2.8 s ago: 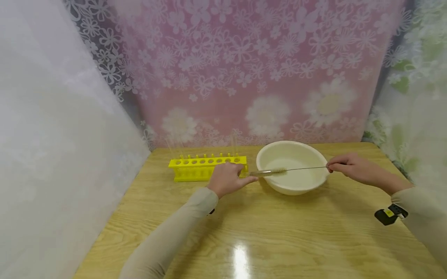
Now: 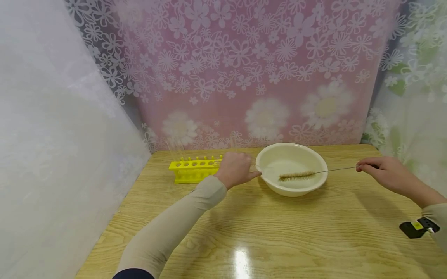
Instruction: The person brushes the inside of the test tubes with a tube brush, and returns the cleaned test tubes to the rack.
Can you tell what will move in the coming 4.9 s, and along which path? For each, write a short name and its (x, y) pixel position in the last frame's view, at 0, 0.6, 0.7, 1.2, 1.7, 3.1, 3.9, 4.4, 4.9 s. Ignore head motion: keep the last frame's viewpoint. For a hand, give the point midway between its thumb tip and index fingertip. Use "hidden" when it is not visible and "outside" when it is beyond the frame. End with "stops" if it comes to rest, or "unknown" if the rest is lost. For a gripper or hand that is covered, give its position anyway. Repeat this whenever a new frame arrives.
wire tube brush: (323, 172) (321, 171) (321, 171) (319, 171) (319, 172) (319, 172) (315, 170) (307, 165) (305, 169)
clear glass test tube: (242, 163) (246, 157) (242, 156) (219, 142) (209, 136) (220, 145) (223, 151) stops
left hand: (257, 172) (250, 162) (246, 158) (227, 143) (222, 137) (233, 152) (235, 157) (230, 155) (224, 160)
right hand: (360, 165) (358, 165) (357, 165) (355, 165) (356, 166) (356, 165) (351, 164) (338, 160) (335, 166)

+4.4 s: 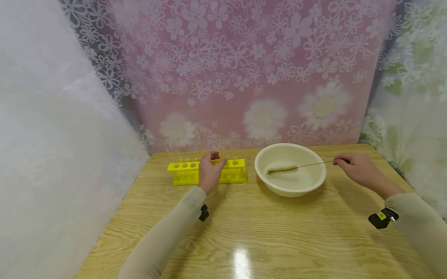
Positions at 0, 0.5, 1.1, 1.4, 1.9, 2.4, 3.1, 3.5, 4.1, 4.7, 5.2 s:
wire tube brush: (305, 165) (304, 169) (304, 170) (304, 170) (303, 169) (305, 164) (309, 164) (310, 165) (311, 163) stops
clear glass test tube: (180, 154) (180, 154) (180, 154) (180, 154) (180, 154) (180, 154) (179, 153) (179, 153) (177, 144) (180, 137) (204, 141)
left hand: (229, 156) (223, 161) (213, 166) (206, 168) (190, 160) (187, 157) (189, 158) (189, 158) (187, 149) (192, 144) (215, 146)
right hand: (336, 160) (334, 165) (334, 169) (334, 169) (334, 166) (339, 164) (345, 165) (345, 165) (348, 164) stops

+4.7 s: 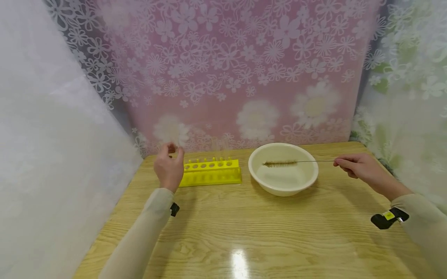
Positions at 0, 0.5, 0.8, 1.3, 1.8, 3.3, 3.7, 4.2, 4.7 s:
wire tube brush: (304, 161) (305, 160) (306, 160) (309, 158) (309, 157) (293, 160) (279, 165) (259, 170) (259, 170)
clear glass test tube: (172, 139) (196, 142) (214, 152) (237, 163) (237, 166) (243, 171) (245, 171) (251, 172) (249, 172)
left hand: (184, 146) (208, 147) (223, 155) (240, 166) (244, 171) (254, 173) (257, 174) (266, 175) (262, 174)
right hand: (339, 161) (341, 161) (342, 160) (345, 158) (344, 156) (325, 156) (310, 160) (288, 167) (291, 166)

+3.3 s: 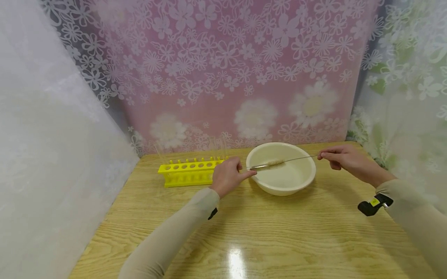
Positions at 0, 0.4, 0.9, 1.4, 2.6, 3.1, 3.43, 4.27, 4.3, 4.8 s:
wire tube brush: (291, 160) (278, 164) (257, 170) (257, 170) (256, 172) stops
left hand: (253, 173) (255, 173) (264, 174) (260, 174) (261, 177) stops
right hand: (323, 156) (308, 159) (287, 166) (289, 166) (289, 170) (291, 173) stops

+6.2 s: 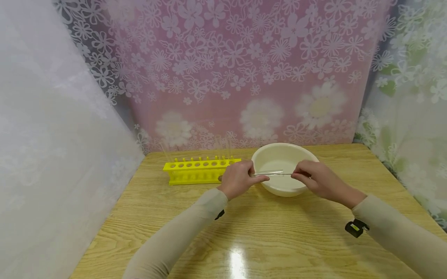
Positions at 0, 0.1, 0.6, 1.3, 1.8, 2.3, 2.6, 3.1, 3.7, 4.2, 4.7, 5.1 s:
wire tube brush: (261, 175) (260, 175) (260, 172) (262, 175) (262, 175) (261, 176) (261, 175) (261, 177) (260, 176) (259, 179) (263, 180) (284, 176)
left hand: (265, 178) (265, 178) (264, 176) (265, 179) (265, 181) (265, 179) (265, 179) (264, 180) (263, 179) (263, 181) (265, 184) (255, 181)
right hand: (297, 178) (298, 176) (295, 172) (299, 177) (298, 174) (297, 176) (297, 179) (298, 175) (296, 178) (293, 183) (297, 182) (318, 176)

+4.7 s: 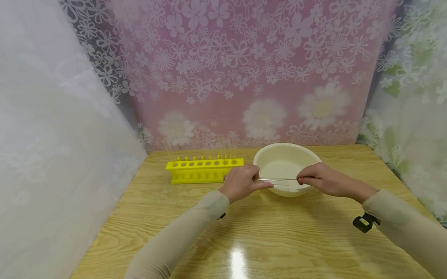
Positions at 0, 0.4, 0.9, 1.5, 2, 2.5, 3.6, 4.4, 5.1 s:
wire tube brush: (266, 180) (287, 176) (307, 173) (291, 174) (264, 177) (257, 178) (296, 172) (253, 177) (261, 179)
clear glass test tube: (256, 180) (247, 177) (240, 178) (244, 177) (246, 178) (247, 178) (236, 179) (244, 178) (248, 180)
left hand: (267, 184) (258, 181) (251, 181) (255, 180) (259, 181) (261, 181) (249, 181) (258, 181) (263, 183)
right hand: (300, 182) (321, 176) (345, 171) (327, 172) (297, 175) (290, 179) (330, 169) (285, 175) (295, 178)

